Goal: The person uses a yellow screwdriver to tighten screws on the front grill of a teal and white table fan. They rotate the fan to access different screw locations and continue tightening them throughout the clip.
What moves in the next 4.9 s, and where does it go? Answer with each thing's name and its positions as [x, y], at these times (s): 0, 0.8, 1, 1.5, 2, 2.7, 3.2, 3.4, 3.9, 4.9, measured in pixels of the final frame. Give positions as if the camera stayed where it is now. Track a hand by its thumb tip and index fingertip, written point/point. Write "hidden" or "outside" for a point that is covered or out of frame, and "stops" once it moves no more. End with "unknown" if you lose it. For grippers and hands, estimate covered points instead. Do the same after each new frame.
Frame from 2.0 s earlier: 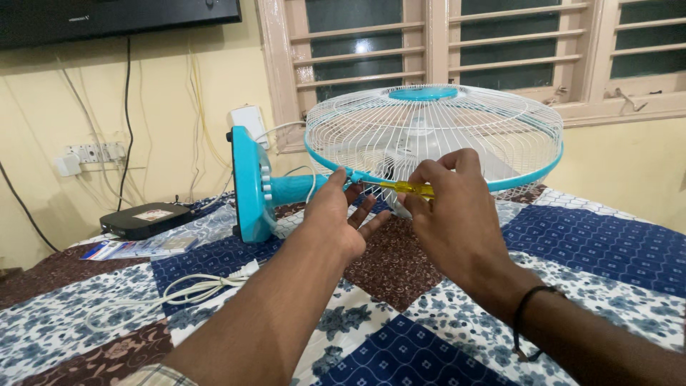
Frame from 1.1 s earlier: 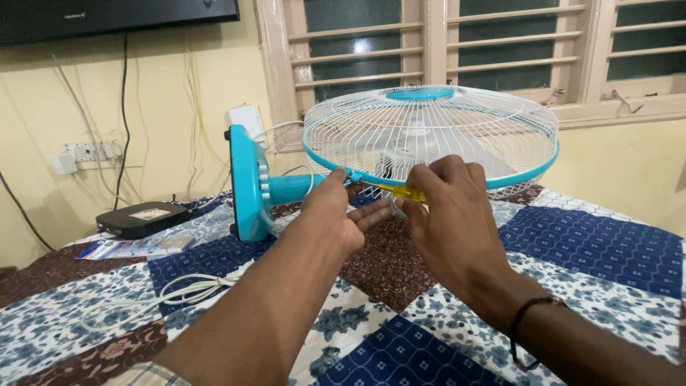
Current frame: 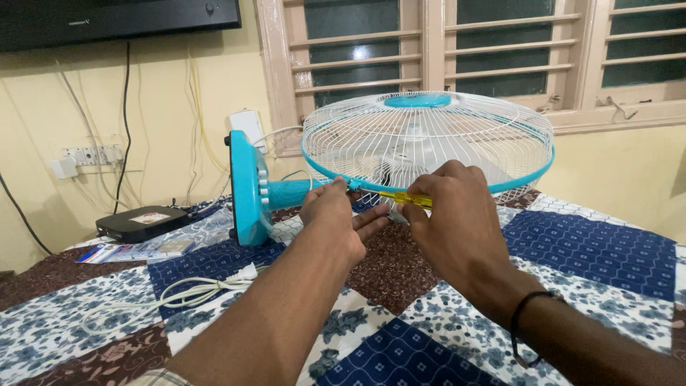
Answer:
yellow screwdriver: [401, 197] [398, 200] [396, 204] [392, 202] [388, 210] [391, 198] [381, 222] [376, 222] [386, 221] [378, 199]
left hand: [339, 179]/[339, 185] [355, 189]/[343, 189] [354, 187]/[342, 187] [353, 183]/[340, 186] [349, 185]/[342, 187] [348, 195]/[341, 191] [343, 203]/[337, 197] [336, 196]/[334, 197] [343, 186]/[338, 194] [340, 166]/[336, 180]
right hand: [406, 209]/[414, 196] [402, 213]/[413, 203] [399, 217]/[411, 208] [395, 207]/[410, 226] [399, 200]/[387, 226] [398, 204]/[410, 221] [390, 219]/[377, 238] [386, 221]/[366, 233] [387, 228]/[389, 234] [384, 200]/[382, 219]

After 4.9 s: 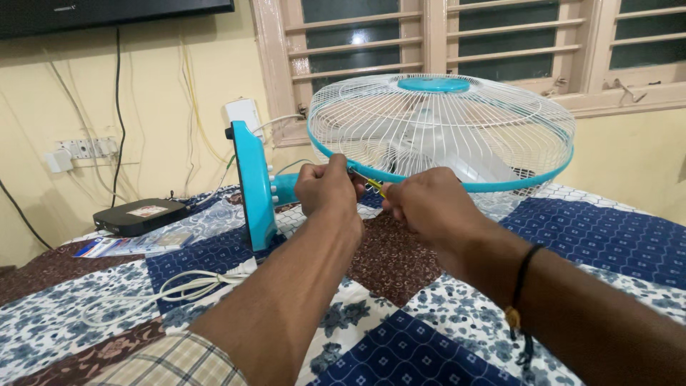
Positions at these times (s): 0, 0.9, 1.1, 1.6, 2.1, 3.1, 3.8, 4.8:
yellow screwdriver: [382, 190] [388, 208] [389, 211] [488, 224] [642, 180] [599, 129] [543, 189] [421, 192]
left hand: [341, 155]/[337, 170] [353, 160]/[342, 178] [352, 157]/[340, 174] [346, 155]/[337, 173] [340, 155]/[332, 172] [306, 146]/[303, 155] [303, 143]/[305, 151] [333, 145]/[325, 166]
right hand: [387, 191]/[385, 211] [389, 208]/[395, 217] [392, 217]/[398, 230] [487, 234]/[494, 237] [602, 168]/[618, 200] [534, 128]/[530, 144] [509, 181]/[510, 206] [422, 210]/[427, 238]

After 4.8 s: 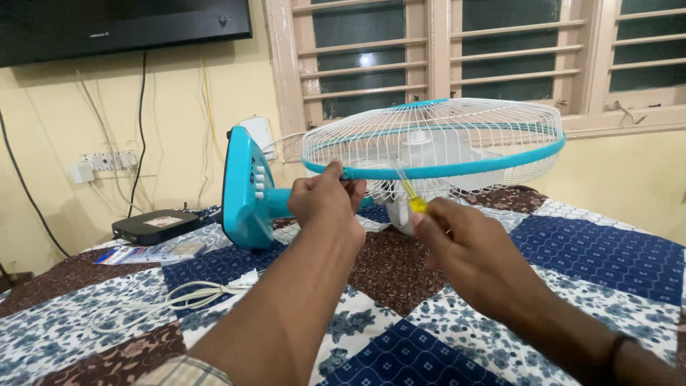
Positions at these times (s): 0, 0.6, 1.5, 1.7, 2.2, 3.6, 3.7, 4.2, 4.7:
yellow screwdriver: [417, 204] [405, 198] [371, 197] [370, 196] [370, 197] [389, 196] [400, 191] [395, 170] [458, 192]
left hand: [336, 161]/[328, 180] [327, 160]/[323, 183] [324, 165]/[325, 181] [324, 164]/[325, 181] [325, 165]/[324, 185] [331, 162]/[328, 180] [332, 159]/[328, 175] [329, 140]/[327, 153] [317, 128]/[327, 138]
right hand: [417, 220]/[423, 247] [414, 201]/[415, 203] [369, 205]/[365, 191] [367, 204]/[364, 187] [371, 201]/[364, 186] [391, 197]/[395, 205] [393, 203]/[394, 184] [394, 179]/[401, 167] [456, 201]/[456, 193]

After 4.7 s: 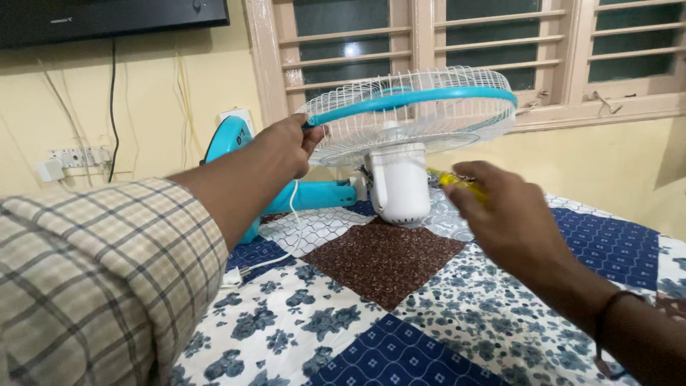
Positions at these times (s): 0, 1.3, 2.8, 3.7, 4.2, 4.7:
teal and white table fan: [386, 137] [394, 141] [386, 131] [386, 131] [377, 112] [381, 116]
yellow screwdriver: [448, 180] [473, 150] [370, 147] [362, 148] [360, 134] [364, 146]
left hand: [302, 114]/[312, 125] [352, 135]/[353, 148] [316, 126]/[315, 142] [319, 130]/[312, 149] [315, 123]/[317, 135] [317, 122]/[320, 136]
right hand: [447, 189]/[447, 181] [478, 160]/[479, 183] [373, 154]/[386, 154] [370, 150]/[386, 175] [368, 130]/[365, 155] [376, 135]/[383, 151]

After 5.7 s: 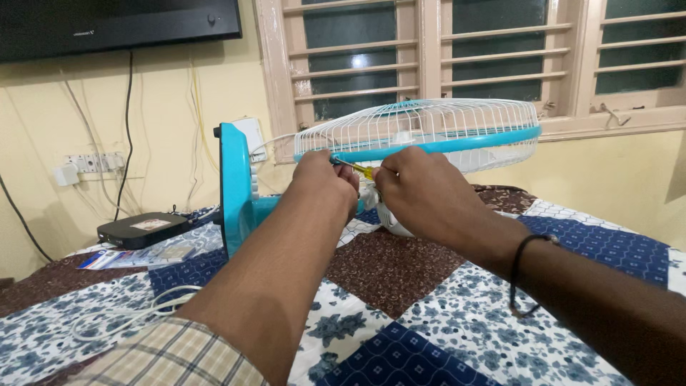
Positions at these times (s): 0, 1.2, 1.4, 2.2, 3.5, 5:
yellow screwdriver: [370, 173] [368, 189] [362, 187] [374, 171] [366, 169] [391, 224]
left hand: [322, 150]/[334, 159] [322, 158]/[328, 165] [322, 151]/[329, 156] [323, 151]/[328, 160] [322, 148]/[326, 156] [332, 133]/[341, 133]
right hand: [380, 171]/[389, 189] [381, 186]/[366, 195] [380, 189]/[357, 195] [382, 181]/[377, 162] [378, 164]/[381, 181] [398, 231]/[397, 245]

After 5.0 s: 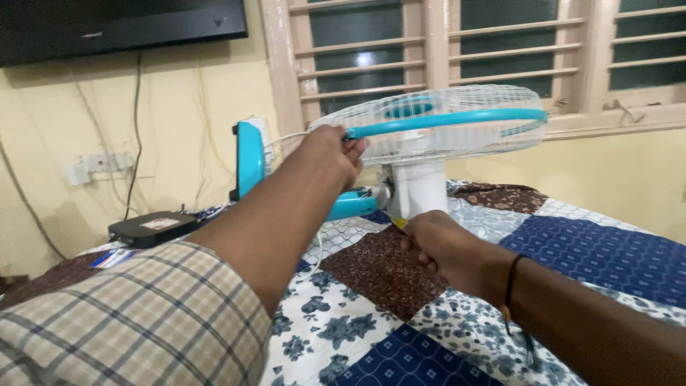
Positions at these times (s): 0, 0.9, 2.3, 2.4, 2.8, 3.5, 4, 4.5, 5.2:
teal and white table fan: [404, 145] [399, 134] [385, 134] [386, 134] [400, 143] [404, 149] [403, 140] stops
yellow screwdriver: [400, 223] [394, 147] [382, 145] [381, 148] [379, 164] [387, 171] [394, 158] stops
left hand: [340, 132]/[349, 132] [343, 130]/[351, 136] [334, 138]/[344, 147] [334, 138]/[344, 147] [334, 142]/[343, 150] [338, 147]/[345, 153] stops
right hand: [407, 230]/[406, 244] [402, 155]/[415, 153] [392, 142]/[399, 157] [392, 146]/[401, 172] [391, 160]/[381, 181] [404, 167]/[385, 194] [396, 168]/[399, 151] [396, 168]/[398, 157] [397, 166]/[399, 157]

